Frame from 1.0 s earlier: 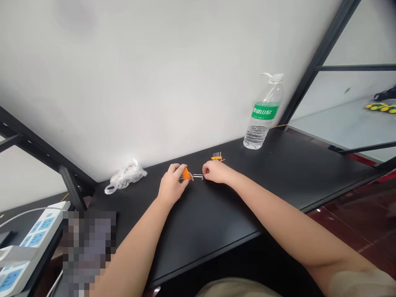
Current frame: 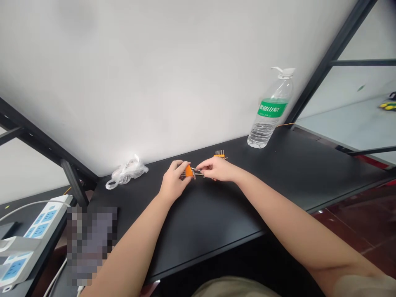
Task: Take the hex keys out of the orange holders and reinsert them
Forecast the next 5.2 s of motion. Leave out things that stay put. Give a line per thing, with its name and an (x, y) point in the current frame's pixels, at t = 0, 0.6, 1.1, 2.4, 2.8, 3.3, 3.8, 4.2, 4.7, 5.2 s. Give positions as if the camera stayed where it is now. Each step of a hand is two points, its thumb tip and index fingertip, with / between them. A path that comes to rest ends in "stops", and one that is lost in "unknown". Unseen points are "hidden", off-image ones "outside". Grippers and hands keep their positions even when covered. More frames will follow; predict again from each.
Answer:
orange hex key holder: (189, 172) (196, 178) (186, 171) (190, 174) (195, 177) (190, 172) (187, 172) (186, 173) (185, 169) (188, 171)
left hand: (191, 176)/(191, 164) (195, 180)/(201, 169) (186, 175)/(189, 164) (190, 177)/(193, 164) (195, 180)/(197, 166) (187, 174)/(190, 162) stops
right hand: (205, 175)/(197, 175) (200, 174)/(198, 176) (207, 172)/(205, 175) (200, 168)/(201, 171) (197, 169)/(202, 171) (193, 167)/(193, 173) (194, 176)/(190, 176) (205, 173)/(203, 175) (210, 175)/(211, 175) (200, 174)/(197, 172)

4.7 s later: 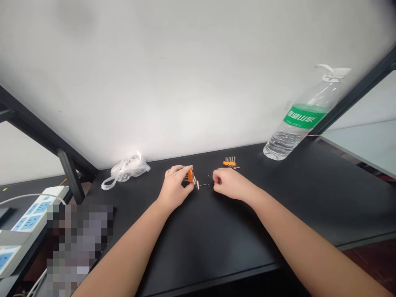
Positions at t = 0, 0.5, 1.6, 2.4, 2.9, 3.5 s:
orange hex key holder: (191, 176) (194, 179) (194, 179) (195, 179) (200, 185) (200, 185)
thin silver hex key: (211, 177) (201, 178) hidden hidden hidden hidden
small silver hex key: (205, 185) hidden (204, 182) (203, 177) (205, 176) hidden
left hand: (190, 182)/(194, 169) (192, 186)/(197, 171) (194, 185)/(199, 170) (193, 185)/(198, 172) (197, 188)/(203, 177) (198, 189)/(201, 179)
right hand: (218, 186)/(219, 186) (208, 186)/(205, 183) (204, 179)/(205, 181) (211, 184)/(207, 182) (207, 174)/(209, 176) (202, 176)/(209, 185)

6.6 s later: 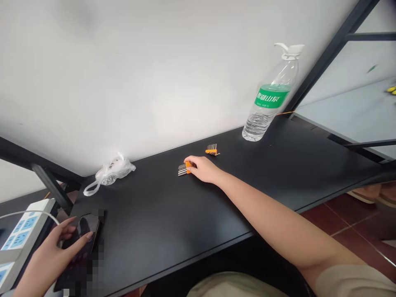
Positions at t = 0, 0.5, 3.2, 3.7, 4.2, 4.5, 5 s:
orange hex key holder: (188, 167) (188, 167) (186, 169) (183, 176) (171, 163) (158, 158) (158, 158)
orange hex key holder: (212, 151) (212, 151) (212, 151) (212, 151) (210, 152) (195, 161) (180, 171)
smartphone: (82, 247) (82, 247) (82, 237) (73, 236) stops
left hand: (90, 232)/(78, 220) (91, 230)/(78, 219) (91, 231)/(67, 221) (183, 184)/(182, 169) (170, 165)/(168, 157) (179, 175)/(179, 165) (182, 177)/(178, 161)
right hand: (190, 168)/(185, 165) (190, 169)/(185, 166) (188, 170)/(183, 168) (185, 179)/(177, 167) (209, 155)/(210, 151) (195, 164)/(199, 165) (181, 163)/(184, 167)

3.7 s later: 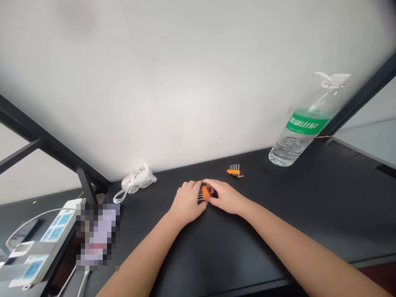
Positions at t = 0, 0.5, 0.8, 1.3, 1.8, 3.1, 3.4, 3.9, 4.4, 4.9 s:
orange hex key holder: (205, 193) (193, 177) (181, 171) stops
orange hex key holder: (233, 172) (234, 170) (219, 179) (204, 188) (200, 186) (205, 196) (204, 194) (202, 193) stops
bunch of silver hex keys: hidden hidden hidden (203, 186) (200, 186) (209, 206) (205, 200) (203, 195) (211, 193) (223, 194)
left hand: (206, 202)/(205, 186) (194, 180)/(191, 171) (203, 192)/(203, 182) (206, 195)/(203, 178) (202, 193)/(201, 177) (209, 205)/(205, 200) (208, 203)/(203, 198) (205, 201)/(199, 199) stops
right hand: (209, 198)/(201, 183) (234, 174)/(235, 170) (220, 182)/(223, 184) (208, 182)/(209, 185) (210, 192)/(203, 185) (211, 191)/(216, 194) (210, 187)/(217, 195) (213, 178)/(217, 186) (218, 174)/(224, 182) (223, 178)/(230, 183)

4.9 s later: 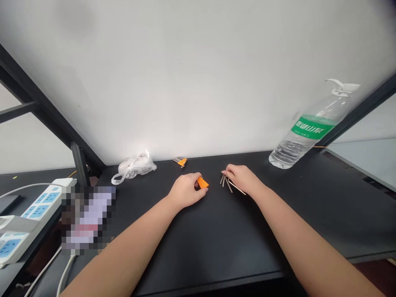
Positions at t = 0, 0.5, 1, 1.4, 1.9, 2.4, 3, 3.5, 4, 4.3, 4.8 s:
orange hex key holder: (202, 183) (203, 183) (203, 182) (202, 180) (211, 186) (201, 177) (196, 174) stops
bunch of silver hex keys: (229, 183) (230, 182) (225, 182) (213, 186) (216, 188) (216, 188) (216, 188) (213, 185) stops
left hand: (206, 189)/(199, 188) (206, 190)/(200, 188) (206, 188)/(203, 183) (204, 187)/(205, 174) (211, 192)/(214, 185) (198, 184)/(204, 172) (197, 180)/(197, 169) stops
right hand: (225, 171)/(230, 177) (233, 177)/(231, 179) (229, 178)/(219, 177) (217, 186)/(212, 182) (214, 181)/(216, 186) (217, 174)/(218, 179) (225, 181)/(231, 186) (218, 191)/(217, 187) (221, 185)/(217, 182) (227, 181)/(223, 184) (232, 181)/(230, 183)

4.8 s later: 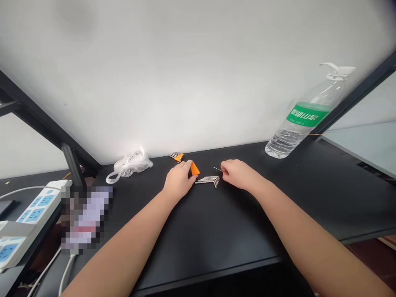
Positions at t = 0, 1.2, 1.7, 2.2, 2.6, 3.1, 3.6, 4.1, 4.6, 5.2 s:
orange hex key holder: (194, 169) (197, 174) (199, 176) (197, 172) (197, 170) (203, 175) (203, 176) (198, 174) stops
bunch of silver hex keys: (209, 180) (221, 167) (220, 167) (234, 163) (234, 163) (234, 163) (234, 163) (234, 163) (234, 163) hidden
long silver hex key: hidden hidden hidden (215, 178) (208, 173) (209, 180) (208, 184) (202, 181) stops
silver hex key: hidden hidden hidden hidden hidden hidden hidden (223, 167) (215, 175) (209, 175)
left hand: (195, 175)/(194, 164) (201, 181)/(197, 170) (201, 181)/(198, 172) (196, 178)/(197, 169) (195, 172)/(196, 166) (202, 175)/(204, 167) (204, 183)/(206, 171) (198, 180)/(199, 169) (196, 179)/(199, 168) (202, 181)/(199, 170)
right hand: (228, 174)/(227, 176) (228, 168)/(227, 168) (229, 168)/(229, 168) (225, 178)/(223, 179) (218, 174)/(215, 177) (209, 179)/(207, 179) (207, 182)/(206, 179) (229, 169)/(226, 168) (227, 178)/(223, 178) (218, 175)/(211, 177)

